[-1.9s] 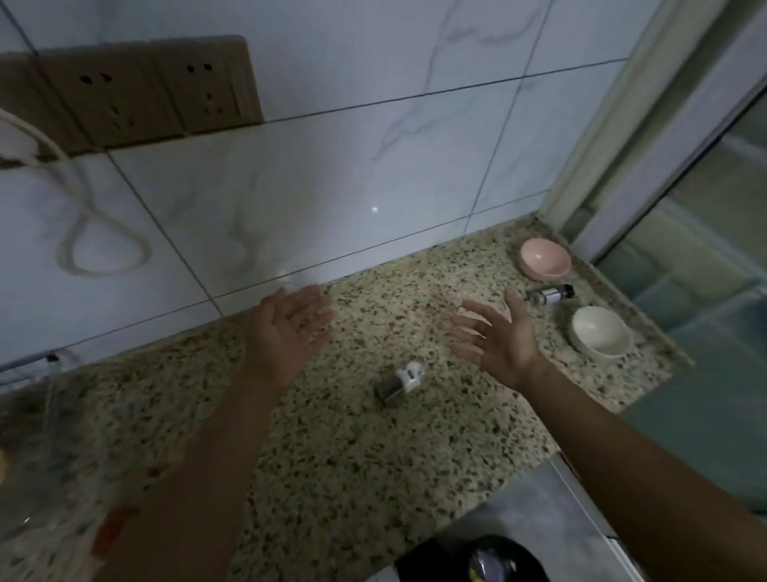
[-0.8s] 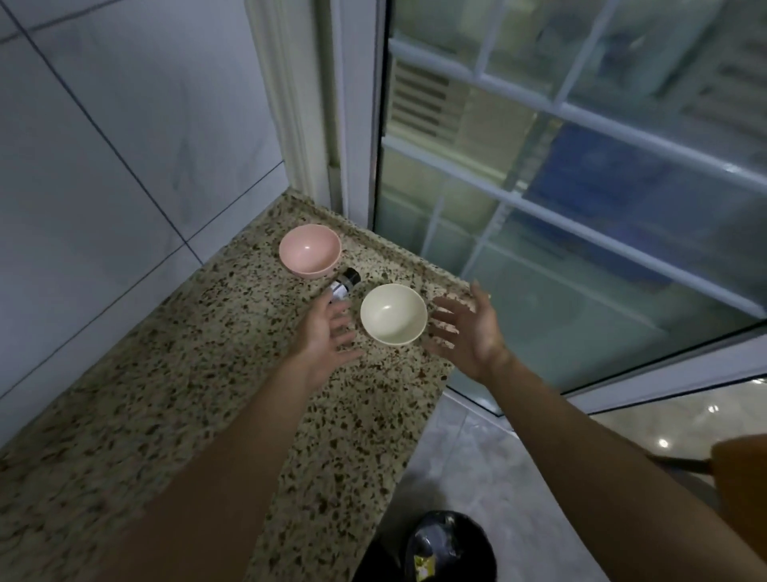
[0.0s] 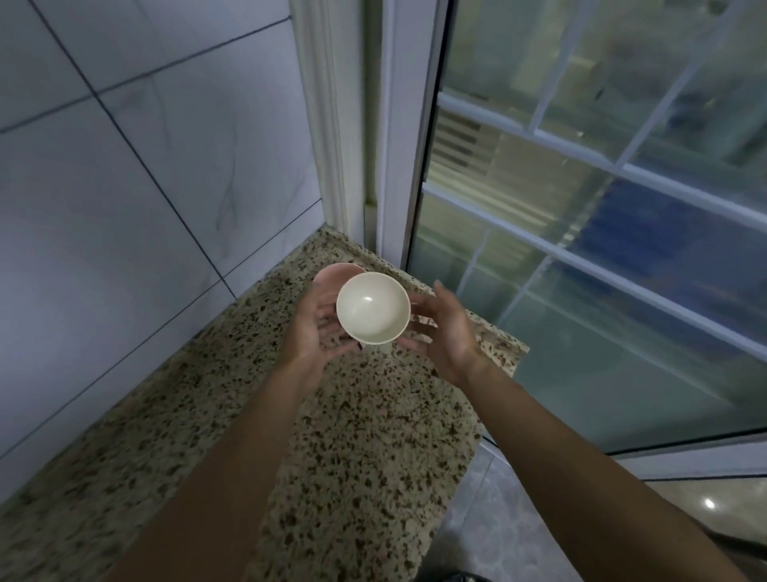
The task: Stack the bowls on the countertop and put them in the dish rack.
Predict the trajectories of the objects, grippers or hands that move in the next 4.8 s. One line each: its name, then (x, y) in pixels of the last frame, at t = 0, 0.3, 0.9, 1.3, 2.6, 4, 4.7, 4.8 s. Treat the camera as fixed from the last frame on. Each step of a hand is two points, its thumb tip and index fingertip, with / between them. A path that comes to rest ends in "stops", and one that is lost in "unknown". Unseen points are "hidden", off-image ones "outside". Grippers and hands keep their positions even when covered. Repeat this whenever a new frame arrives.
cream bowl: (373, 307) (349, 279) (339, 289) (320, 299) outside hidden hidden hidden
pink bowl: (334, 278) (334, 278) (334, 278) (321, 331) outside hidden hidden hidden
left hand: (316, 285)/(344, 296) (291, 262)/(324, 271) (294, 270)/(326, 279) (262, 286)/(295, 288) unknown
right hand: (435, 285)/(400, 303) (401, 254)/(375, 274) (371, 263)/(359, 277) (359, 271)/(345, 292) outside unknown

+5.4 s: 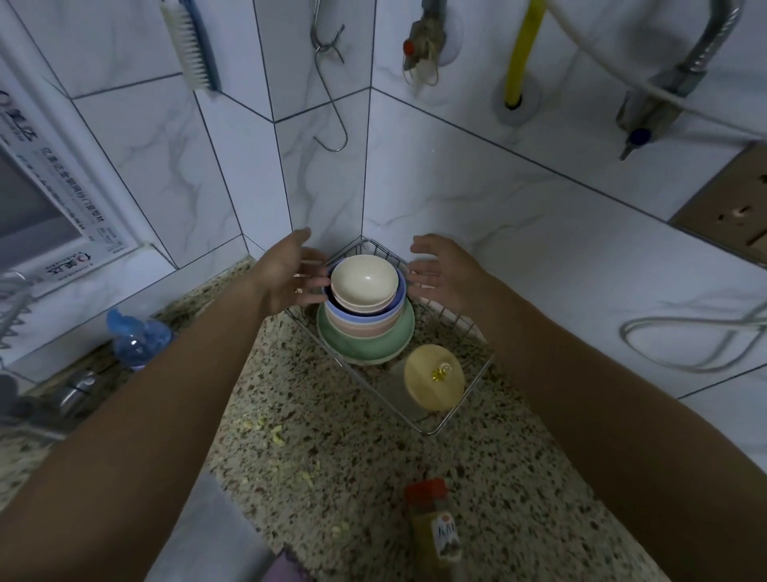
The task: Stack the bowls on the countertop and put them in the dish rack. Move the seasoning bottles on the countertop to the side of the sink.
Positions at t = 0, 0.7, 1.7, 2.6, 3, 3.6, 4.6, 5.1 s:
left hand: (309, 232)/(329, 266) (403, 322)/(429, 326) (737, 580)/outside outside outside outside outside outside
right hand: (411, 241)/(407, 252) (622, 367)/(581, 371) outside outside outside outside outside outside

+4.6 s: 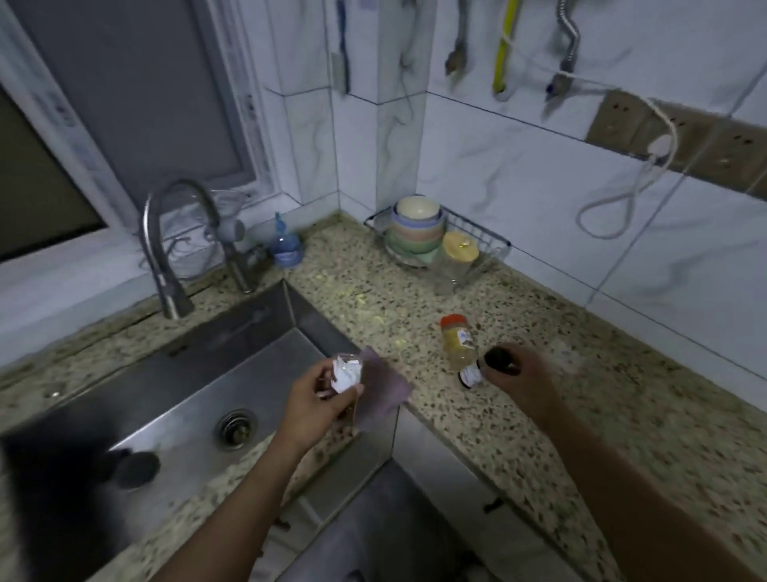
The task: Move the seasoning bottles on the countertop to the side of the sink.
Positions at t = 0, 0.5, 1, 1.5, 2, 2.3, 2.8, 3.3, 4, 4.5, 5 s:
white-capped seasoning bottle: (345, 382) (214, 415) (73, 514) outside outside outside outside stops
black-capped seasoning bottle: (484, 368) (348, 350) (230, 387) (90, 411) outside outside outside outside stops
left hand: (358, 391)/(350, 368) (228, 412)/(205, 405) (88, 505)/(55, 511) outside outside outside outside outside (87, 403)/(121, 398) (273, 338)/(292, 341) (339, 344)/(354, 350)
right hand: (482, 371)/(493, 371) (356, 353)/(356, 339) (236, 388)/(236, 376) (103, 415)/(100, 397) outside outside outside outside/(10, 374) (250, 335)/(246, 343) (416, 307)/(410, 313) (441, 323)/(457, 308)

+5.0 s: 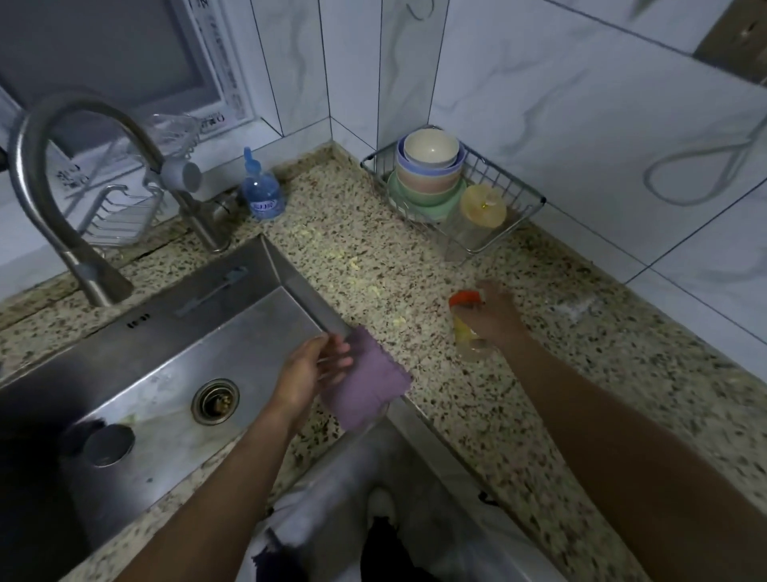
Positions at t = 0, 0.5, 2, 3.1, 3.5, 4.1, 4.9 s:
red-lidded seasoning jar: (470, 324) (474, 329) outside outside outside outside outside
left hand: (323, 338)/(342, 343) (336, 338)/(350, 343) outside outside outside outside outside
right hand: (452, 306)/(473, 286) (460, 320)/(475, 300) outside outside outside outside (150, 349)/(146, 369)

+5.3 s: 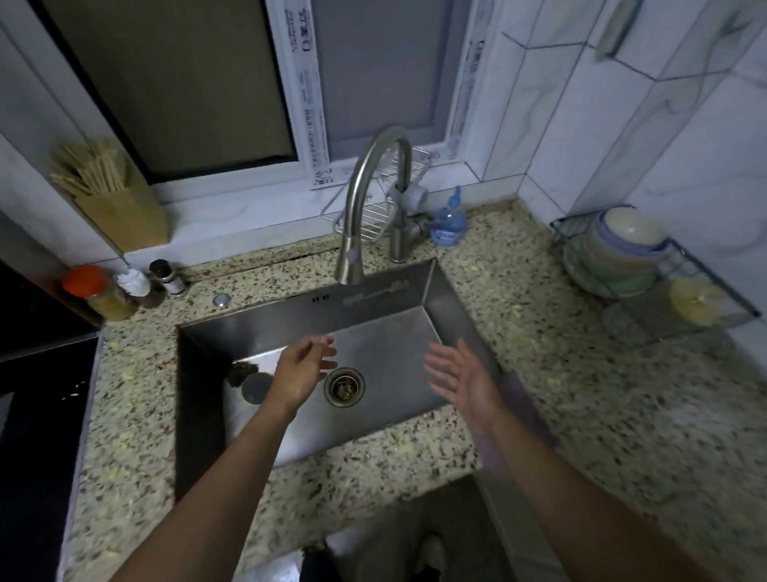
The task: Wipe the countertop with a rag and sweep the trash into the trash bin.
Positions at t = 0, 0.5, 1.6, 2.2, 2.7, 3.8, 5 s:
purple rag: (515, 420) (515, 420) (504, 416) (498, 425) (467, 437) (409, 458) (318, 493)
left hand: (322, 341)/(334, 345) (411, 365)/(422, 374) (416, 505)/(428, 509) (354, 530)/(369, 520) (339, 541)/(356, 524) (295, 565)/(314, 543) outside/(239, 580)
right hand: (456, 342)/(430, 350) (561, 373)/(529, 376) (473, 412)/(480, 380) (474, 420)/(472, 390) (443, 433)/(439, 400) (386, 468)/(381, 423) (289, 505)/(291, 455)

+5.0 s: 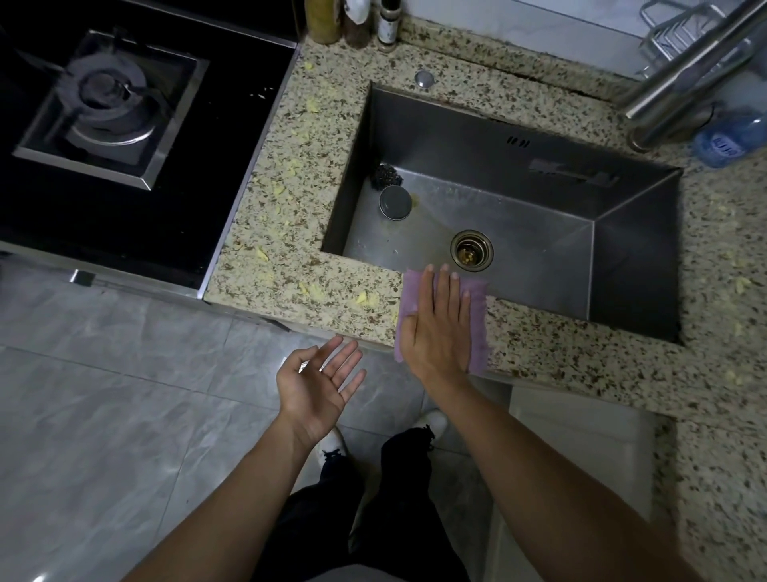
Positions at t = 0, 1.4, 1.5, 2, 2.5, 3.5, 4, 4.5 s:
purple rag: (441, 320) (336, 293) (327, 289) (312, 287) (313, 286) (332, 239) (361, 192) (360, 176)
left hand: (325, 350)/(347, 341) (256, 326)/(281, 321) (252, 325)/(277, 319) (233, 324)/(270, 319) (216, 335)/(262, 322) (195, 359)/(235, 340) (248, 279)/(286, 264) (304, 207)/(320, 206)
right hand: (418, 313)/(436, 273) (310, 284)/(335, 243) (302, 282)/(327, 240) (288, 277)/(316, 232) (302, 335)/(310, 278) (351, 217)/(340, 234) (378, 151)/(363, 167) (384, 133)/(354, 147)

